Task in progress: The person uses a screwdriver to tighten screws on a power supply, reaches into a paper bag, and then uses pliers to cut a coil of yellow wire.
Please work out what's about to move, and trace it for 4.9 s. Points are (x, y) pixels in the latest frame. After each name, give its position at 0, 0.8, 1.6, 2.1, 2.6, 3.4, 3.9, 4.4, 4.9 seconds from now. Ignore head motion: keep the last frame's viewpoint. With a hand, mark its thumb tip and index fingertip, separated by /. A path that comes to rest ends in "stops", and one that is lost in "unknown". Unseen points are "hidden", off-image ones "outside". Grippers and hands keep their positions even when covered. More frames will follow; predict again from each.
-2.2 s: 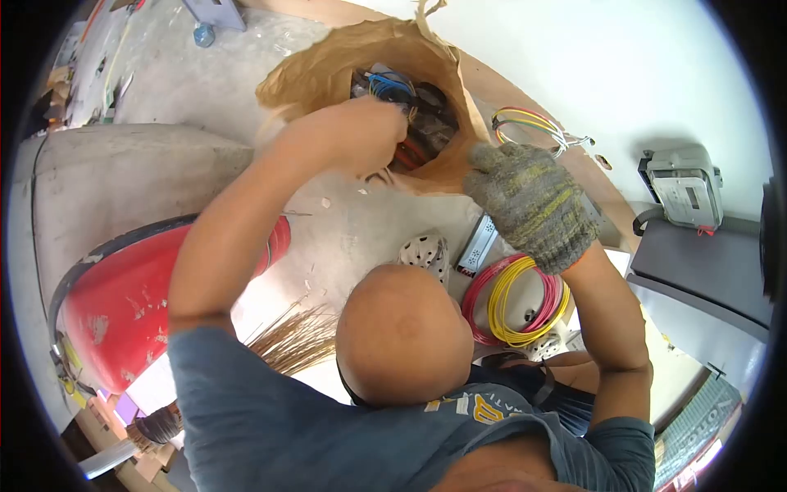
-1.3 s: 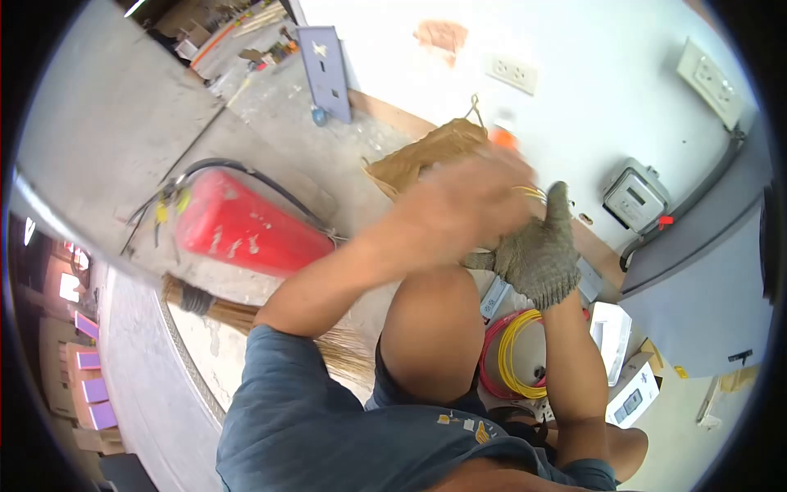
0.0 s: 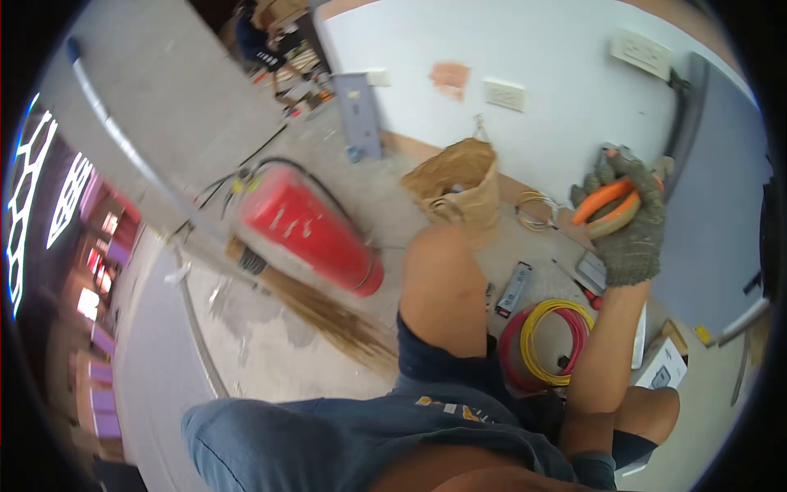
orange-handled pliers: (621, 197) (603, 296) (635, 301) (640, 301) (658, 323) (637, 330) (627, 322) (637, 268) (674, 238)
coil of yellow wire: (557, 342) (557, 342) (557, 342) (557, 342) (557, 342) (560, 349) (563, 336) (576, 288) (617, 254)
left hand: (371, 368)/(380, 363) (586, 368)/(586, 389) (644, 343)/(654, 386) (668, 292)/(705, 352) (604, 447)/(610, 471) (575, 313)/(578, 299) (579, 318)/(584, 317) (591, 241)/(590, 254) (598, 188)/(603, 184)
right hand: (636, 161)/(624, 156) (611, 304)/(608, 292) (637, 319)/(637, 314) (655, 325)/(653, 308) (649, 342)/(656, 330) (641, 348)/(648, 343) (636, 341)/(639, 338) (615, 305)/(625, 306) (661, 282)/(657, 256)

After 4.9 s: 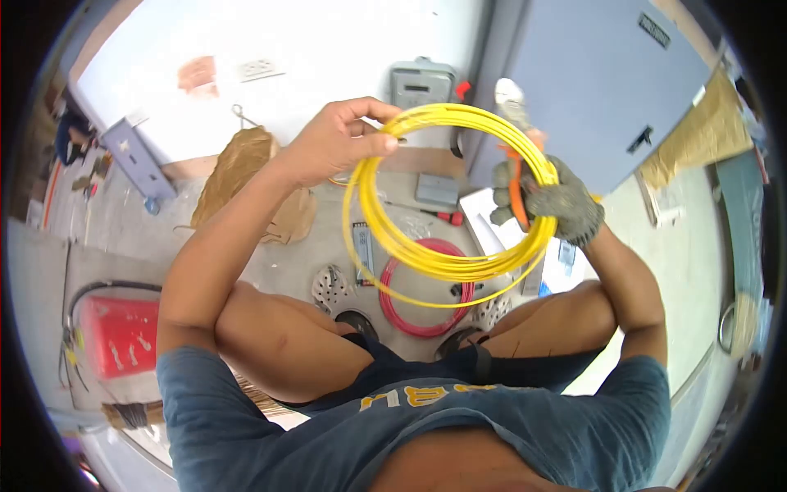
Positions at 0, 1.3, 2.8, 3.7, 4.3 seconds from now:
orange-handled pliers: (523, 141) (535, 142) (464, 214) (462, 212) (481, 189)
coil of yellow wire: (453, 197) (436, 189) (378, 216) (382, 229) (389, 232)
left hand: (392, 132)/(399, 120) (409, 148)/(393, 146) (393, 203)/(384, 190) (395, 208)/(389, 194) (405, 217)/(399, 216)
right hand: (527, 200)/(507, 167) (516, 192)/(523, 176) (494, 260)/(485, 225) (495, 248)/(467, 221) (509, 228)/(491, 204)

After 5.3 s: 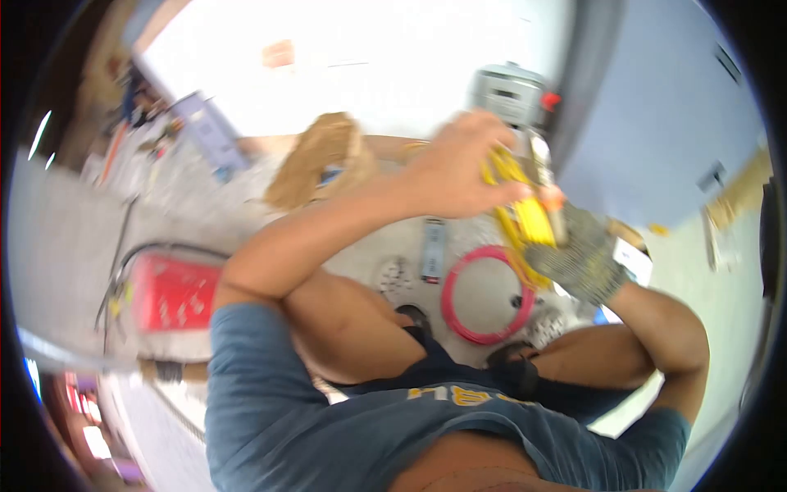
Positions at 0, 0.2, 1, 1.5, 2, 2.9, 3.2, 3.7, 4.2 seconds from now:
orange-handled pliers: (548, 194) (539, 218) (505, 277) (568, 188) (559, 202) (628, 163) (569, 178) (569, 186) (562, 200)
coil of yellow wire: (519, 215) (511, 231) (466, 261) (526, 231) (516, 232) (501, 179) (497, 186) (518, 200) (504, 196)
left hand: (517, 199)/(508, 162) (503, 224)/(504, 197) (468, 289)/(474, 289) (496, 205)/(518, 175) (429, 88)/(432, 87) (452, 119)/(451, 126) (491, 153)/(481, 146) (511, 183)/(503, 165) (500, 193)/(496, 176)
right hand: (527, 251)/(535, 219) (527, 275)/(527, 240) (527, 293)/(509, 266) (552, 239)/(543, 223) (545, 255)/(540, 232) (603, 192)/(607, 192) (591, 216)/(575, 180) (583, 237)/(578, 182) (578, 244)/(564, 199)

